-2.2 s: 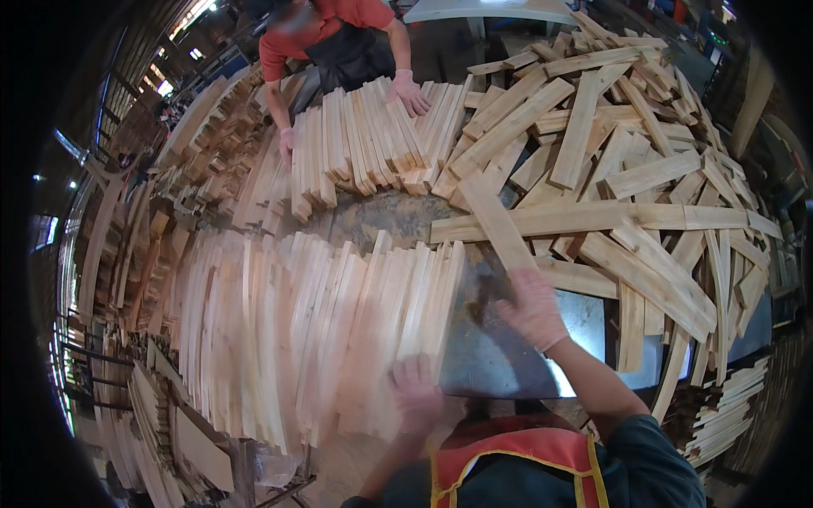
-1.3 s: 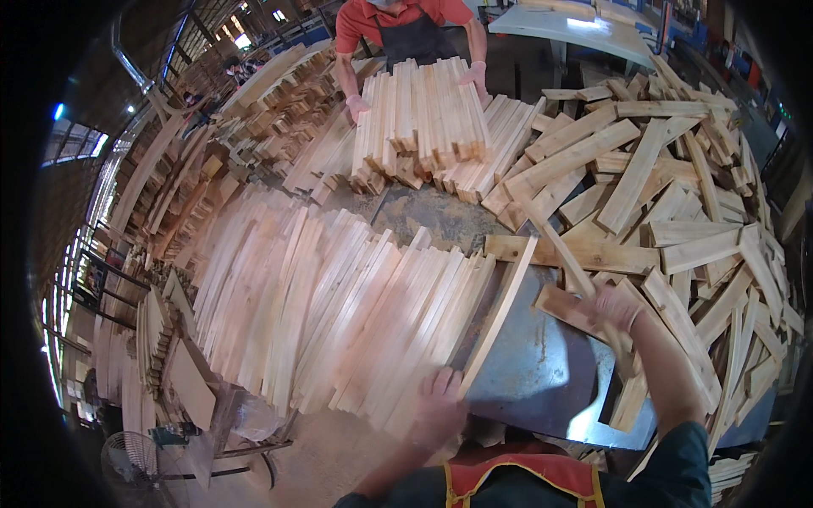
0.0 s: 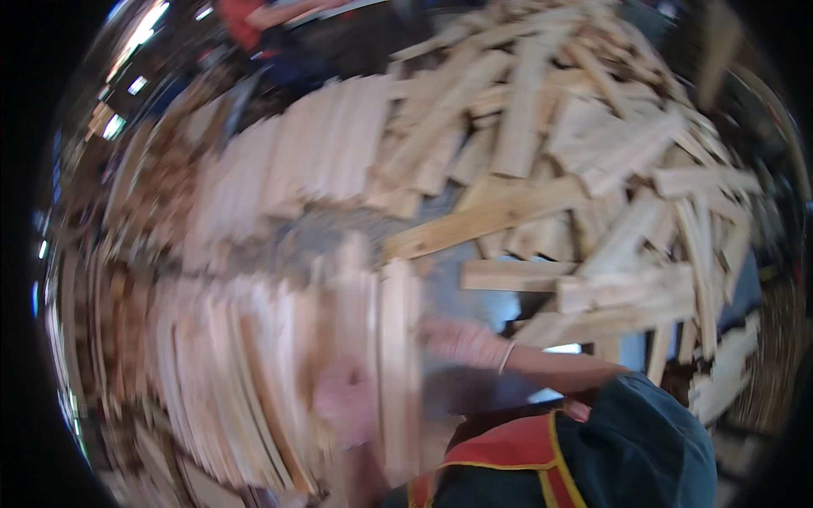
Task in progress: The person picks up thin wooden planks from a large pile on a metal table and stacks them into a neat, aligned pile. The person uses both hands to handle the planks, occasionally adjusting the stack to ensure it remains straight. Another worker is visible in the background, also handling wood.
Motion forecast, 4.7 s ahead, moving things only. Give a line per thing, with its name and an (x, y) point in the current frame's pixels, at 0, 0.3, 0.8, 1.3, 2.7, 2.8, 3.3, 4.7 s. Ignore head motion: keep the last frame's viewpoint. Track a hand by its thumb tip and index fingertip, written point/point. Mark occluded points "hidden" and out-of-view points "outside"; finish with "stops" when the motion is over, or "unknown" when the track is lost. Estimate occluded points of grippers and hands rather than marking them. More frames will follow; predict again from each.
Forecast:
long pale wooden plank: (356, 333) (484, 279) (723, 407) (714, 381) hidden hidden hidden hidden
light wooden plank: (603, 324) (603, 324) (612, 298) (594, 296) (457, 395) (437, 388) (427, 403) (427, 403)
wide pale plank: hidden (694, 278) (694, 278) (694, 278) (578, 309) (612, 253) (464, 302) (458, 264)
tan wooden plank: hidden hidden hidden hidden hidden hidden (500, 306) (489, 272)
left hand: (358, 368)/(352, 362) (469, 355)/(453, 331) (522, 338)/(508, 290) (514, 321)/(500, 281) (466, 423)/(448, 394) (442, 407)/(422, 381) (494, 387)/(464, 364) (462, 398)/(431, 376)
right hand: (425, 347)/(414, 330) (455, 377)/(463, 331) (689, 409)/(694, 408) (710, 369)/(711, 370) (597, 324)/(582, 319) (604, 281)/(587, 274) (494, 398)/(478, 390) (491, 318)/(512, 285)

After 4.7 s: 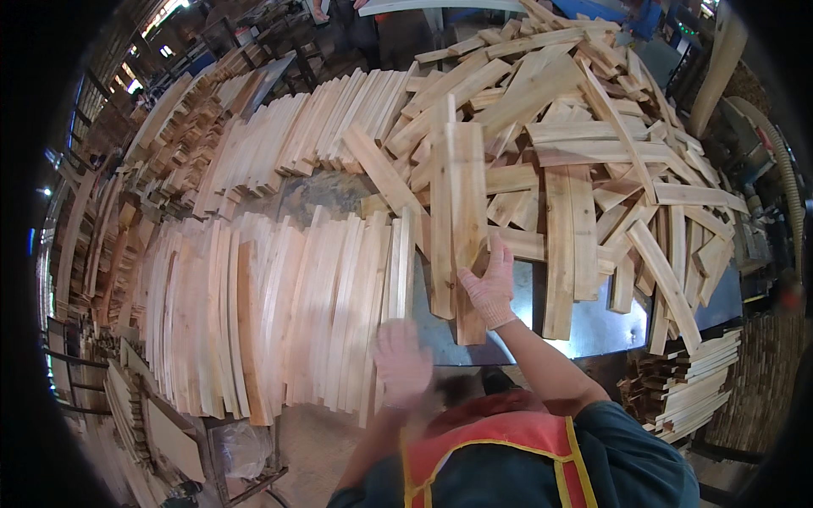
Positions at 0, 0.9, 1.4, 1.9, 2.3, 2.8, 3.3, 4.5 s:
wide pale plank: (442, 216) (410, 286) (410, 287) (410, 287) (410, 287) hidden hidden hidden
tan wooden plank: (469, 232) (429, 226) (433, 301) (421, 298) (418, 287) hidden hidden hidden
short pinkish plank: (385, 178) (385, 178) (385, 178) (385, 178) (385, 178) (379, 167) (402, 125) (442, 143)
smooth pale plank: (620, 127) (620, 127) (620, 127) (561, 151) (438, 274) (436, 285) (422, 284) hidden
yellowish wooden plank: (559, 251) (559, 251) (559, 251) (559, 251) (559, 251) (559, 251) (559, 251) (536, 256)
left hand: (430, 350)/(403, 319) (412, 377)/(389, 358) (416, 371)/(394, 346) (414, 374)/(400, 344) (442, 354)/(418, 327) (432, 356)/(415, 338) (423, 362)/(404, 336) (447, 358)/(435, 345)
right hand: (465, 269)/(487, 242) (431, 257)/(447, 233) (434, 348)/(435, 326) (566, 217)/(580, 191) (453, 359)/(442, 338) (394, 191)/(399, 171) (411, 124)/(421, 96) (538, 293)/(547, 280)

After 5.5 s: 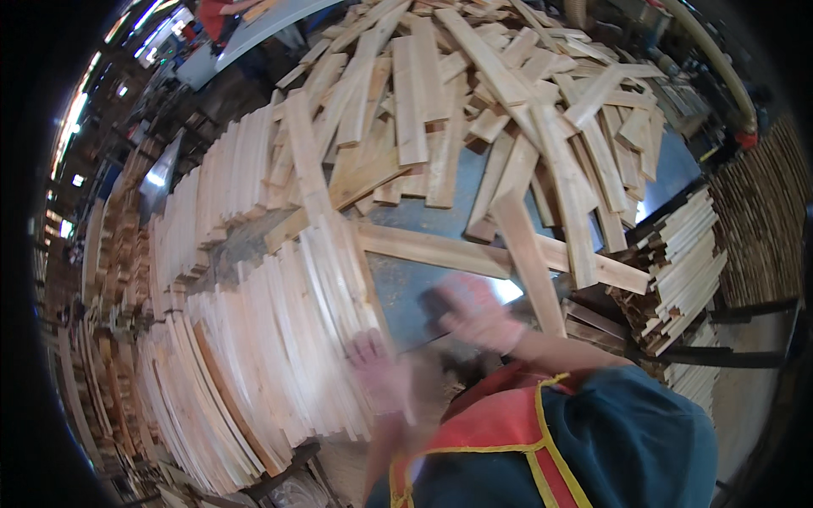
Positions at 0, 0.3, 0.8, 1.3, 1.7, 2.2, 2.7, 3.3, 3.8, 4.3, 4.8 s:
pinkish wooden plank: (530, 267) (528, 265) (439, 212) (375, 285) (373, 285) (373, 285) hidden hidden hidden hidden hidden
light brown plank: (432, 250) (432, 250) (432, 250) (432, 250) (427, 270) (403, 289) (408, 294) (374, 286) hidden hidden hidden
broad tan plank: hidden (567, 185) (567, 185) (534, 197) (464, 137) (477, 134) (465, 249) (389, 286) (385, 277) hidden hidden
pale wooden slat: hidden hidden hidden hidden hidden hidden (512, 255) (512, 255) (427, 250) (385, 268) (388, 274)
wide cream plank: hidden hidden hidden hidden hidden hidden (433, 153) (433, 153) (433, 153) (432, 169) (465, 177)
left hand: (399, 357)/(368, 331) (394, 351)/(364, 327) (455, 295)/(436, 297) (385, 328)/(353, 308) (462, 310)/(435, 281) (452, 309)/(420, 291) (437, 318)/(396, 298) (420, 338)/(386, 319) (422, 342)/(388, 325) (420, 346)/(386, 327) (434, 346)/(392, 325)
right hand: (451, 322)/(447, 289) (518, 289)/(523, 252) (486, 184)/(502, 140) (567, 280)/(578, 231) (528, 201)/(526, 160) (525, 186)/(526, 148) (490, 309)/(483, 277) (452, 320)/(441, 287) (427, 295)/(430, 263) (443, 183)/(441, 169) (450, 238)/(450, 213)

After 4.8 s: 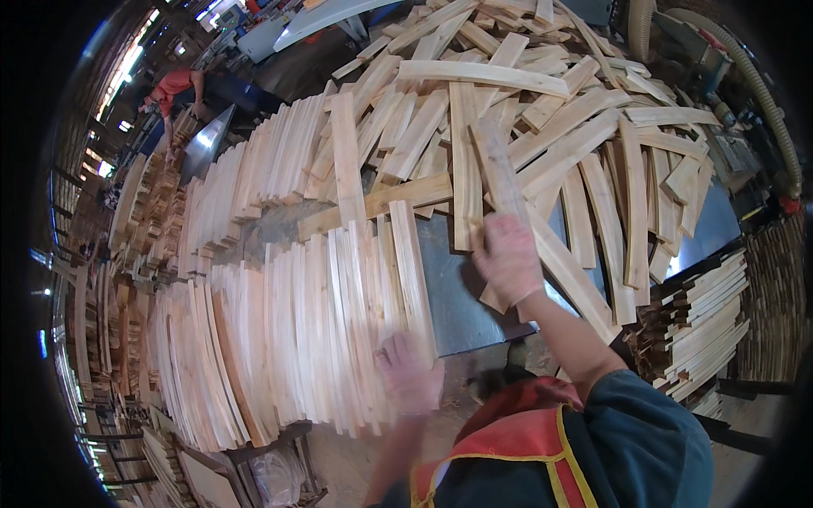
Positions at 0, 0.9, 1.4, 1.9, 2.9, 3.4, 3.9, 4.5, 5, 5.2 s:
wide cream plank: (506, 203) (507, 277) (556, 91) hidden hidden hidden hidden hidden hidden hidden
long tan plank: hidden (483, 256) (465, 231) (475, 262) (423, 272) (421, 280) (437, 308) (436, 305) hidden hidden
knotted cream plank: hidden hidden (537, 242) (538, 244) (452, 259) (462, 280) (462, 280) (503, 314) (433, 259) (433, 259)
cream wooden plank: hidden hidden hidden hidden (508, 206) (490, 187) (527, 206) (507, 179) (373, 123) (373, 123)
left hand: (441, 360)/(405, 331) (485, 357)/(487, 331) (485, 347)/(469, 314) (480, 357)/(455, 324) (472, 350)/(424, 325) (461, 347)/(419, 332) (465, 387)/(430, 363) (455, 383)/(427, 353) (460, 357)/(427, 339) (460, 354)/(427, 332)
right hand: (479, 261)/(484, 235) (523, 294)/(501, 280) (577, 79)/(559, 87) (546, 228)/(547, 225) (461, 311)/(451, 286) (474, 241)/(475, 237) (507, 258)/(511, 242) (494, 284)/(502, 267) (465, 276)/(465, 269) (470, 200)/(477, 205)

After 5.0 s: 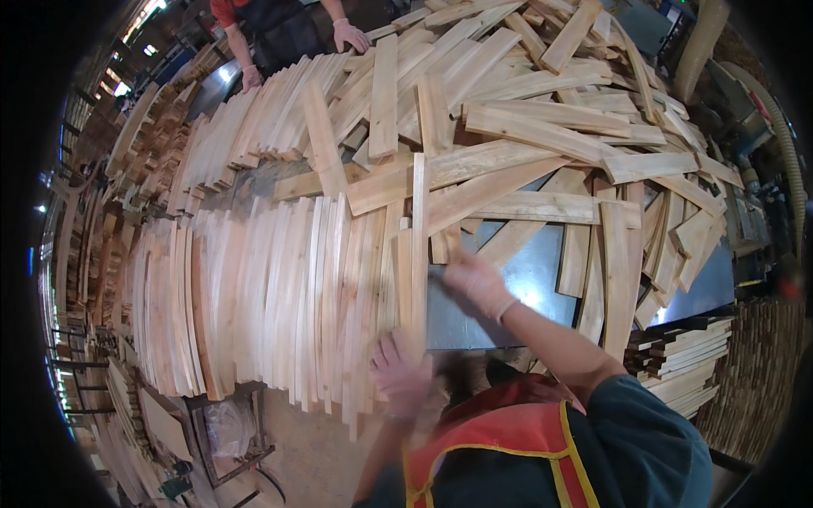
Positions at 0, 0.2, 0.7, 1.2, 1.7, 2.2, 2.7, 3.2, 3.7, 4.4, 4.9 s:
wide pinkish plank: (495, 190) (495, 191) (540, 157) (451, 263) (444, 250) (433, 258) hidden hidden hidden hidden hidden
knotted tan plank: (436, 146) (436, 146) (436, 146) (436, 146) (441, 172) (519, 233) (439, 280) (436, 264) hidden hidden hidden
long cream plank: hidden hidden (473, 98) (473, 98) (473, 98) (492, 118) (478, 165) stops
pale grained plank: (553, 208) (553, 208) (553, 208) (553, 208) (553, 208) (553, 208) (553, 208) (557, 257) (585, 243) (614, 259) (593, 141)
light wooden slat: hidden hidden hidden hidden hidden hidden hidden hidden (526, 311) (547, 299) (521, 220)
left hand: (423, 354)/(393, 329) (424, 350)/(394, 322) (424, 353)/(407, 321) (432, 362)/(402, 331) (437, 335)/(420, 305) (430, 335)/(412, 302) (448, 334)/(428, 300) (438, 338)/(422, 301) (438, 336)/(427, 303) (496, 344)/(500, 300) (507, 327)/(500, 308)
right hand: (446, 275)/(448, 266) (469, 196)/(475, 203) (546, 162)/(537, 158) (449, 326)/(444, 317) (447, 242)/(441, 231) (528, 329)/(499, 317) (459, 386)/(453, 371) (489, 293)/(486, 255) (541, 335)/(554, 305) (598, 340)/(631, 316) (598, 230)/(612, 201)

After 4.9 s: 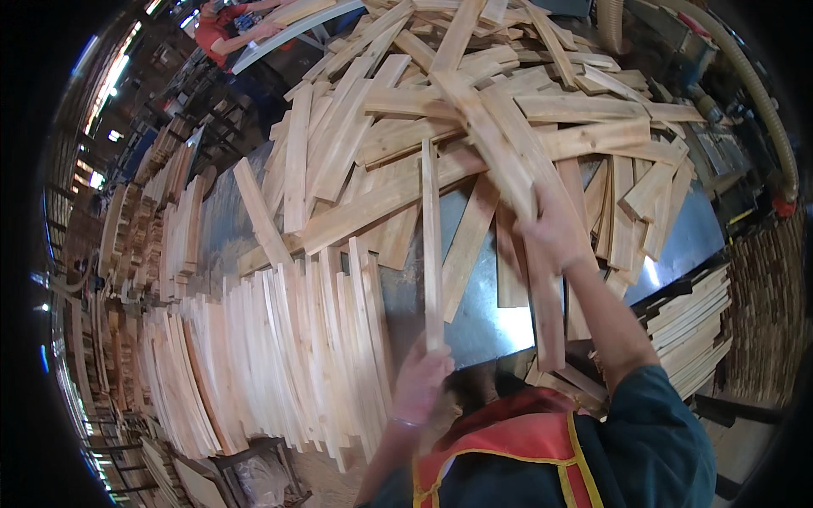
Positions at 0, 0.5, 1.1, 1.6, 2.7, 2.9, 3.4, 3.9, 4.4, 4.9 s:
pale grained plank: (489, 140) (474, 250) (375, 314) (381, 309) hidden hidden hidden hidden hidden hidden
light wooden slat: (432, 248) (458, 246) (365, 317) (372, 311) hidden hidden hidden hidden hidden hidden
tan wooden slat: (540, 171) (540, 171) (517, 199) (430, 339) (375, 308) (378, 308) (378, 308) hidden hidden hidden
long light plank: hidden hidden hidden hidden (401, 174) (442, 186) (442, 322) (405, 319) (374, 312) (394, 315)
long brownish plank: hidden hidden (367, 204) (367, 204) (367, 204) (367, 204) (367, 204) (367, 204) (444, 111) (455, 110)
smooth tan plank: hidden hidden hidden hidden hidden hidden (464, 264) (464, 262) (351, 137) (441, 310)
left hand: (439, 354)/(437, 335) (504, 365)/(483, 334) (437, 380)/(403, 357) (403, 370)/(368, 347) (394, 375)/(370, 354) (397, 375)/(372, 354) (401, 370)/(373, 348) (414, 372)/(389, 350) (399, 376)/(374, 356) (407, 367)/(387, 343)
right hand: (519, 230)/(533, 192) (478, 330)/(477, 293) (504, 187)/(521, 143) (441, 318)/(430, 313) (385, 145)/(381, 126) (422, 213)/(404, 178) (428, 364)/(435, 333) (430, 237)/(429, 237) (390, 130)/(391, 132) (446, 336)/(445, 320)

